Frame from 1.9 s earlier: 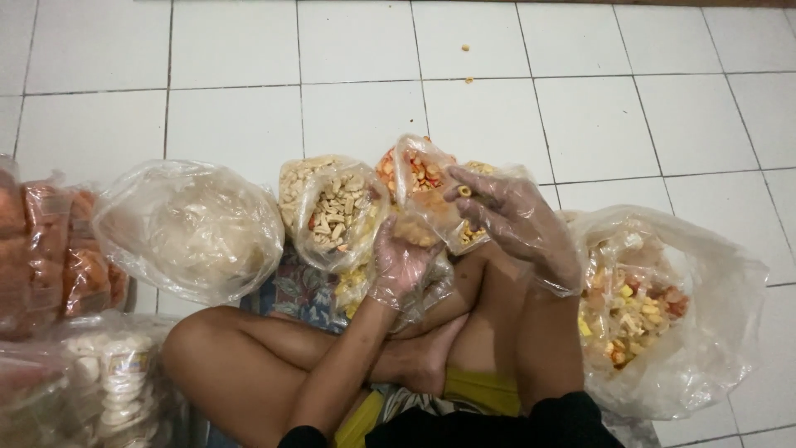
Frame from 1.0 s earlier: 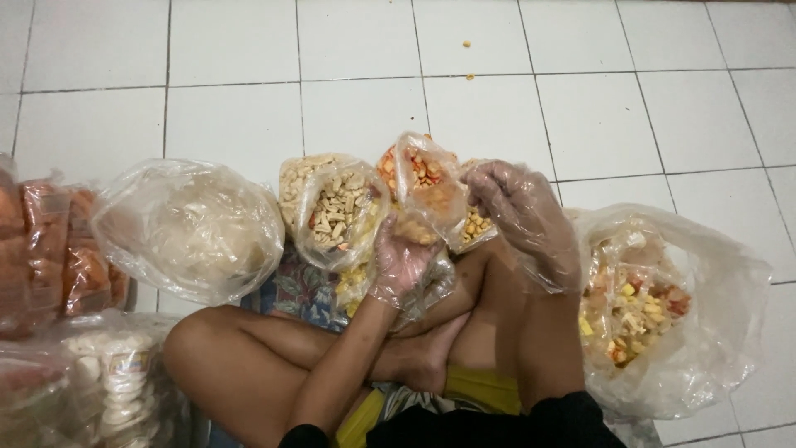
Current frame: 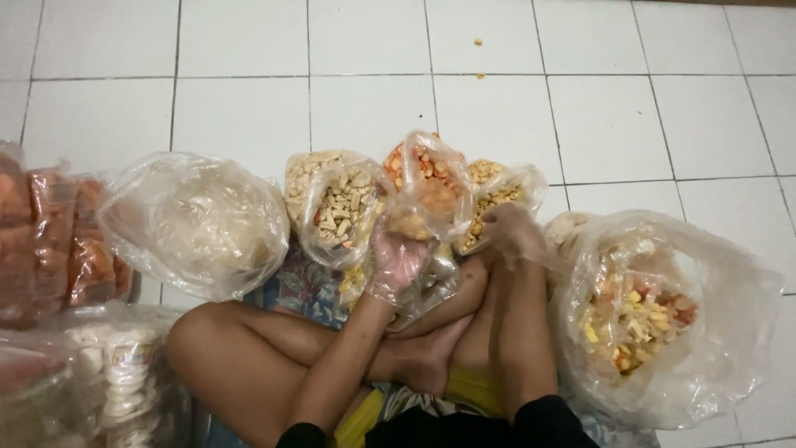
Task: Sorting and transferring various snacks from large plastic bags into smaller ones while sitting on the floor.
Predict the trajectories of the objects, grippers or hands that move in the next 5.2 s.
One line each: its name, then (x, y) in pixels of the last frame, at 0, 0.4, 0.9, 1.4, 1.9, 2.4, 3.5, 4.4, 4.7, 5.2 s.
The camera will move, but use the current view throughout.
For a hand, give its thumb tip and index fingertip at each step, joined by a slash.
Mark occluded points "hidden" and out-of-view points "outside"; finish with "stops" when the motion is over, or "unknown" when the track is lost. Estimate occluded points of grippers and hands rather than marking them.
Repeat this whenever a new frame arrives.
small clear plastic snack pouch: (419, 213) (416, 215) (410, 213) (409, 212) (414, 209) (415, 211) (414, 214) (438, 210) (412, 211) (416, 212)
left hand: (388, 203)/(406, 209) (384, 208)/(400, 210) (380, 213)/(400, 206) (380, 210)/(399, 205) (384, 206)/(396, 209) (386, 209)/(404, 206) (383, 212)/(386, 225) (410, 205)/(420, 206) (382, 207)/(385, 216) (382, 204)/(388, 212)
right hand: (487, 231)/(477, 225) (465, 216)/(471, 212) (465, 219)/(468, 217) (469, 222)/(472, 229) (493, 184)/(500, 165) (434, 208)/(429, 170) (463, 241)/(470, 245) (464, 217)/(471, 221) (469, 229)/(477, 224) (467, 229)/(470, 234)

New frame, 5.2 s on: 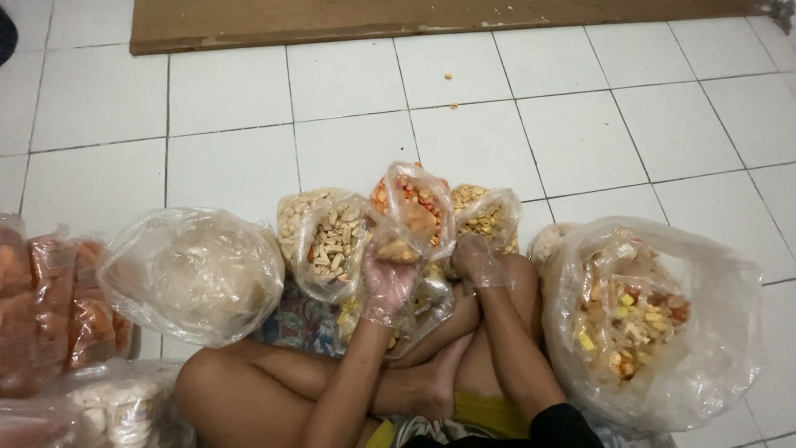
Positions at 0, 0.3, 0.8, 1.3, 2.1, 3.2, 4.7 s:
left hand: (372, 234)/(378, 241) (373, 238)/(381, 243) (371, 240)/(378, 248) (380, 236)/(392, 239) (367, 232)/(380, 245) (367, 240)/(378, 247) (387, 243)/(397, 247)
right hand: (458, 251)/(462, 256) (465, 262)/(467, 261) (456, 255)/(457, 256) (421, 244)/(419, 227) (462, 245)/(464, 253) (446, 267)/(457, 268) (449, 233)/(430, 200)

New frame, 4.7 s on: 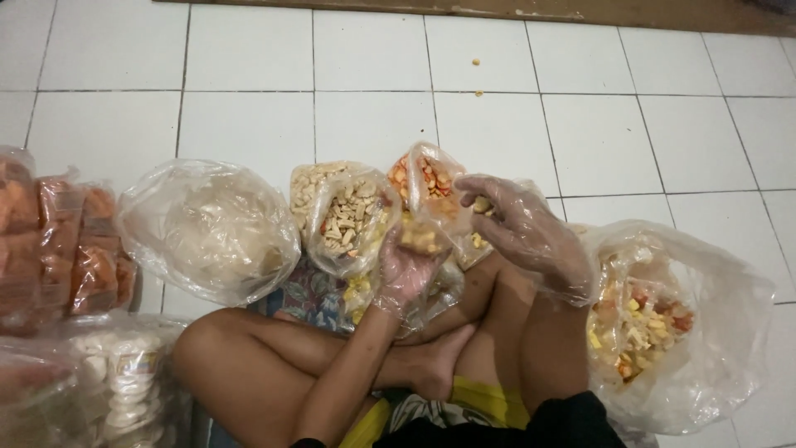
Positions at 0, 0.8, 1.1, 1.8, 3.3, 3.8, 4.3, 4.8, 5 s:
small clear plastic snack pouch: (427, 227) (432, 222) (451, 210) (456, 203) (405, 215) (409, 215) (411, 211) (423, 217) (423, 214)
left hand: (396, 224)/(407, 229) (383, 217)/(415, 215) (405, 221)/(413, 212) (403, 232)/(431, 202) (368, 206)/(400, 203) (373, 207)/(404, 202) (375, 206)/(401, 201) (382, 202)/(397, 224) (382, 203)/(394, 229)
right hand: (469, 218)/(451, 182) (457, 236)/(458, 218) (481, 205)/(487, 196) (486, 201)/(486, 198) (456, 251)/(459, 241) (463, 239)/(462, 233) (484, 213)/(487, 209) (458, 206)/(464, 185) (464, 217)/(462, 182)

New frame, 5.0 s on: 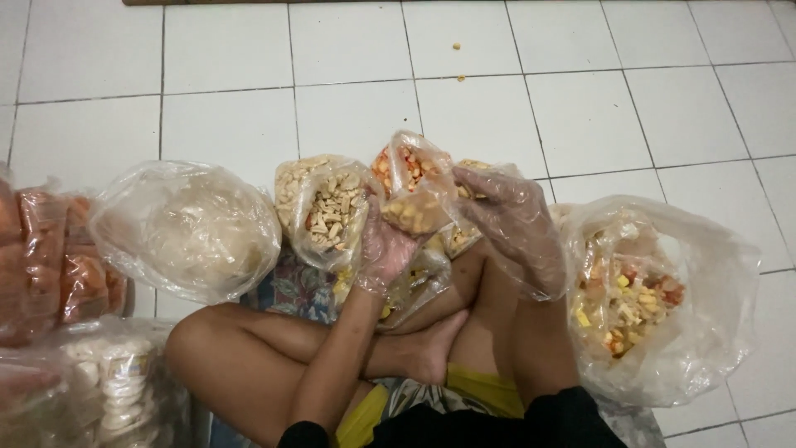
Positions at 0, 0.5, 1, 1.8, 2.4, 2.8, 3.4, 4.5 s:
left hand: (372, 197)/(386, 223) (368, 201)/(389, 198) (368, 203)/(385, 199) (370, 208)/(387, 202) (381, 213)/(400, 207) (373, 209)/(390, 203) (379, 212)/(395, 208) (375, 213)/(389, 211)
right hand: (451, 208)/(448, 172) (476, 225)/(468, 224) (463, 228)/(470, 229) (465, 222)/(465, 212) (429, 206)/(436, 190) (467, 210)/(468, 204) (463, 228)/(462, 224) (461, 222)/(465, 224)

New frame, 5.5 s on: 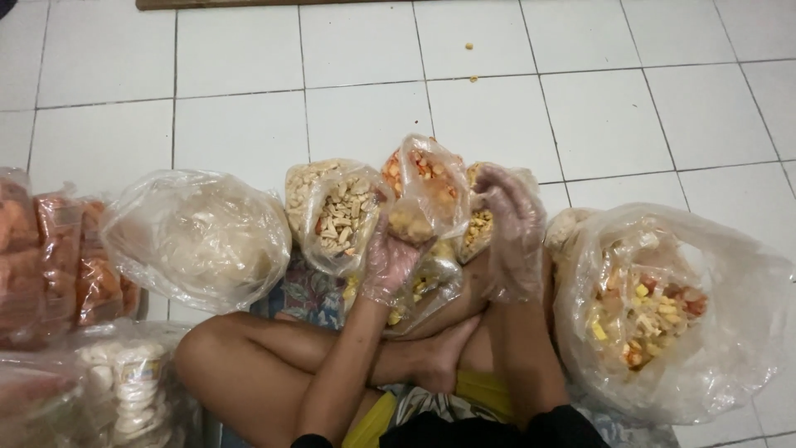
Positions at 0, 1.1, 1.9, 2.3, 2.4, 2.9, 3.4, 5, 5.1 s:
left hand: (381, 212)/(397, 207) (377, 213)/(394, 209) (384, 210)/(400, 207) (392, 216)/(408, 212) (394, 216)/(410, 212) (399, 218)/(414, 214) (396, 215)/(414, 211) (375, 219)/(396, 214) (373, 221)/(394, 215)
right hand: (486, 192)/(475, 175) (470, 241)/(474, 242) (482, 195)/(480, 197) (450, 205)/(449, 183) (462, 201)/(451, 174) (446, 202)/(446, 186) (475, 195)/(469, 174) (457, 235)/(464, 239) (461, 236)/(468, 238)

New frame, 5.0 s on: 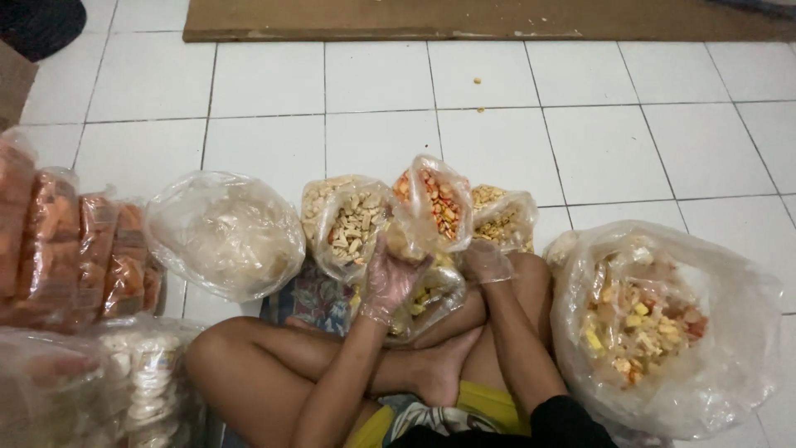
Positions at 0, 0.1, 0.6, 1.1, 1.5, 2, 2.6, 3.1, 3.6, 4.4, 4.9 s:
small clear plastic snack pouch: (412, 236) (410, 241) (406, 250) (406, 248) (404, 242) (419, 231) (453, 209) (432, 221) (433, 229) (427, 234) (434, 237)
left hand: (380, 233)/(400, 230) (379, 235)/(399, 231) (370, 246)/(390, 243) (372, 251)/(388, 245) (376, 247)/(391, 245) (390, 236)/(407, 230) (418, 213)/(441, 205) (403, 235)/(417, 231) (408, 235)/(419, 232) (414, 244)/(426, 236) (415, 248)/(429, 243)
right hand: (458, 253)/(466, 258) (462, 254)/(469, 257) (467, 255)/(473, 259) (478, 230)/(483, 226) (422, 243)/(418, 222) (469, 258)/(472, 256) (450, 253)/(463, 241) (464, 237)/(468, 242) (484, 222)/(493, 212) (472, 204)/(473, 195) (464, 255)/(462, 248)

